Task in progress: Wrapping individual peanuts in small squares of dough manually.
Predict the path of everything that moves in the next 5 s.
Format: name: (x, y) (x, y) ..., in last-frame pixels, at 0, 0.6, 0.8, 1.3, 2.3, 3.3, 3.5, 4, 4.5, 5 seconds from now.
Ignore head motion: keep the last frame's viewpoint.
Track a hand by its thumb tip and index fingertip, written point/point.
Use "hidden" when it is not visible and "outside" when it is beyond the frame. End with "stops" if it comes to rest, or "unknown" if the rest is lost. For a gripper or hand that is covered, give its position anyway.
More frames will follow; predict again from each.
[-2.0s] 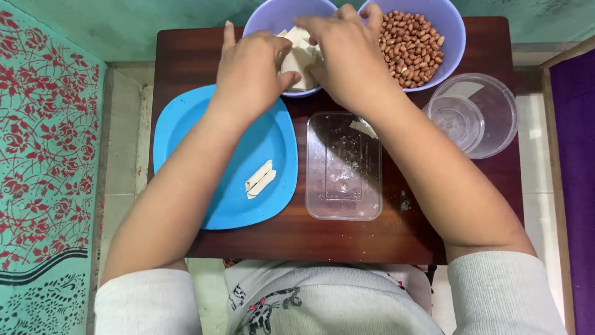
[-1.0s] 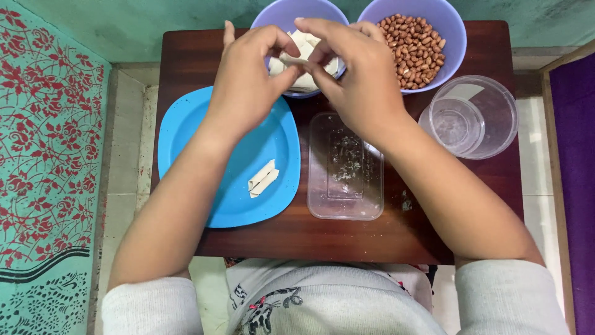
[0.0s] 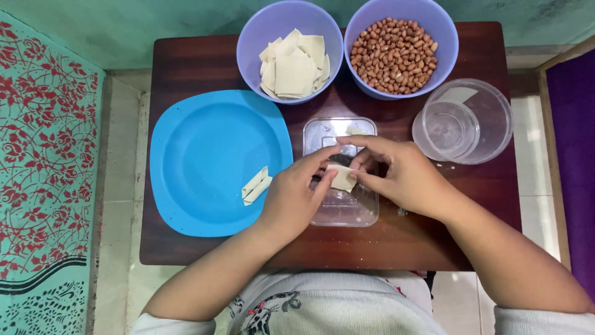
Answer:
small pale dough square: (341, 178) (342, 171) (341, 173) (341, 172) (340, 165) (345, 176) stops
left hand: (334, 172)/(338, 146) (336, 183)/(333, 157) (334, 184)/(331, 160) (328, 177)/(327, 158) (331, 179)/(328, 144) (341, 189)/(335, 189) (344, 192)/(334, 189) (333, 179)/(330, 169) (343, 193)/(329, 166) (338, 187)/(329, 168)
right hand: (355, 177)/(341, 140) (359, 176)/(352, 125) (357, 177)/(348, 130) (352, 180)/(341, 141) (338, 192)/(324, 133) (369, 166)/(339, 133) (364, 159)/(340, 130) (361, 161)/(345, 136) (360, 166)/(339, 137) (371, 181)/(345, 148)

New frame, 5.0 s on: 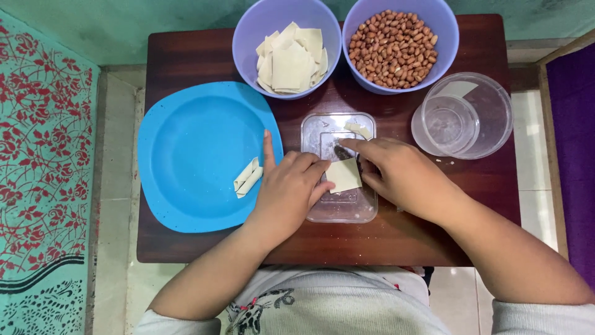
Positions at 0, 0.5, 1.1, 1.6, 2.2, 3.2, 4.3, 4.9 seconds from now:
small pale dough square: (344, 175) (342, 179) (340, 177) (340, 172) (338, 161) stops
left hand: (336, 182)/(327, 163) (337, 191)/(329, 168) (336, 189)/(328, 168) (335, 185)/(329, 165) (326, 173)/(322, 162) (322, 175)/(323, 163) (331, 182)/(335, 173) (332, 182)/(333, 179)
right hand: (370, 176)/(343, 143) (358, 174)/(329, 143) (354, 172)/(329, 146) (350, 171)/(331, 150) (361, 189)/(355, 186) (362, 192)/(340, 177) (352, 185)/(345, 178) (348, 194)/(355, 191)

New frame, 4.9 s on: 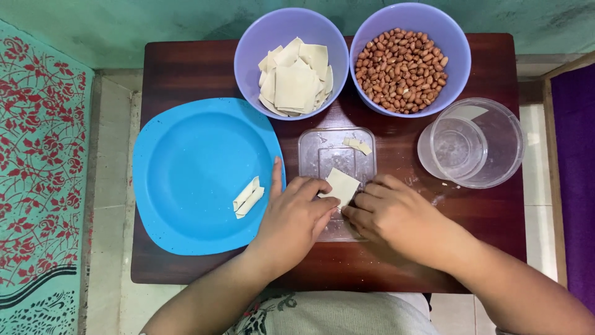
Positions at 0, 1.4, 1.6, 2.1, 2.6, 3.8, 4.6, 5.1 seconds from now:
small pale dough square: (341, 187) (340, 188) (340, 188) (340, 187) (338, 184) (346, 191) (342, 186) (344, 200)
left hand: (335, 209)/(336, 204) (334, 204)/(328, 188) (330, 202)/(325, 186) (326, 200)/(327, 187) (336, 208)/(331, 192) (337, 203)/(341, 195) (326, 196)/(332, 187) (339, 210)/(336, 191)
right hand: (351, 222)/(359, 219) (352, 221)/(354, 217) (355, 217)/(357, 208) (349, 215)/(350, 206) (345, 202)/(351, 200) (364, 177)/(358, 169) (354, 191)/(349, 185) (356, 200)/(358, 180)

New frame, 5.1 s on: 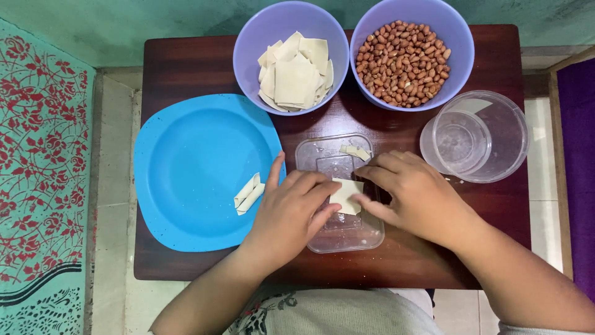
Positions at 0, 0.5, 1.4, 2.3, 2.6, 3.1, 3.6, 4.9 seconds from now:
small pale dough square: (346, 196) (344, 201) (348, 196) (355, 202) (346, 201) (340, 199) (355, 176) (341, 198)
left hand: (340, 206)/(338, 187) (345, 211)/(344, 166) (347, 207)/(344, 182) (347, 213)/(342, 207) (340, 201)/(338, 196) (327, 190)/(332, 186) (335, 198)/(345, 183) (333, 196)/(338, 190)
right hand: (357, 196)/(359, 176) (354, 200)/(354, 194) (352, 193)/(350, 188) (354, 188)/(350, 189) (353, 196)/(352, 199) (345, 212)/(351, 211) (364, 184)/(365, 179) (346, 200)/(349, 200)

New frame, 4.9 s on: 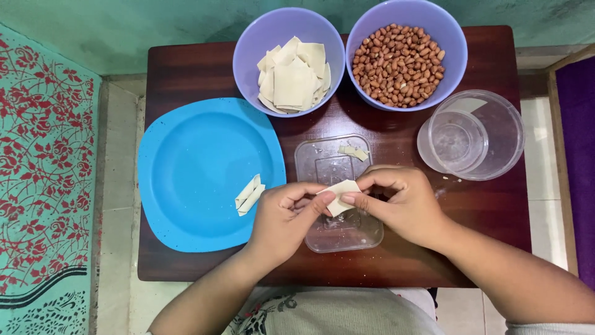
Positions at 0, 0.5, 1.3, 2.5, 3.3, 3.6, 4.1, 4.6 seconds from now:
small pale dough square: (339, 197) (348, 200) (344, 188) (338, 197) (341, 195) (342, 195) (343, 193) (339, 183)
clear rectangular plastic lid: (338, 193) (338, 193) (338, 193) (338, 193) (342, 193) (341, 191) (342, 189) (340, 181)
left hand: (331, 195)/(336, 189) (341, 205)/(342, 194) (326, 190)/(330, 179) (331, 197)/(335, 172) (346, 227)/(338, 184) (340, 250)/(341, 180) (330, 258)/(341, 179) (322, 246)/(329, 179)
right hand: (344, 199)/(347, 199) (345, 190)/(344, 184) (343, 201)/(343, 194) (348, 193)/(344, 187) (348, 186)/(344, 179) (347, 191)/(345, 178) (350, 187)/(347, 174) (351, 187)/(342, 170)

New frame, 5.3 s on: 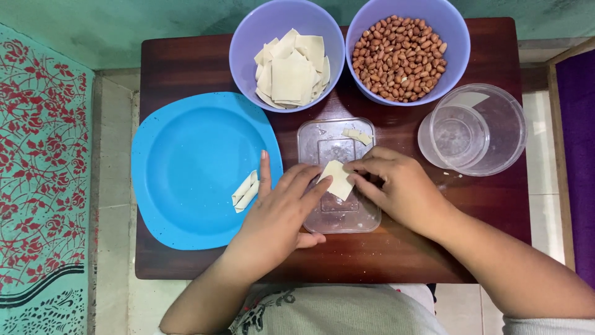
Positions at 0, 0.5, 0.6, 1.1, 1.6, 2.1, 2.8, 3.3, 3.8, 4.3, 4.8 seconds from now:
left hand: (321, 243)/(328, 180) (337, 194)/(335, 178) (338, 195)/(334, 177) (374, 116)/(363, 118) (369, 60)/(378, 66) (371, 68)/(375, 70) (342, 197)/(342, 202) (331, 190)/(329, 185) (334, 193)/(334, 186) stops
right hand: (350, 180)/(343, 165) (348, 191)/(346, 184) (350, 191)/(348, 184) (427, 117)/(420, 103) (393, 75)/(406, 75) (395, 80)/(389, 75) (350, 195)/(347, 180) (341, 192)/(338, 186) (345, 191)/(343, 187) stops

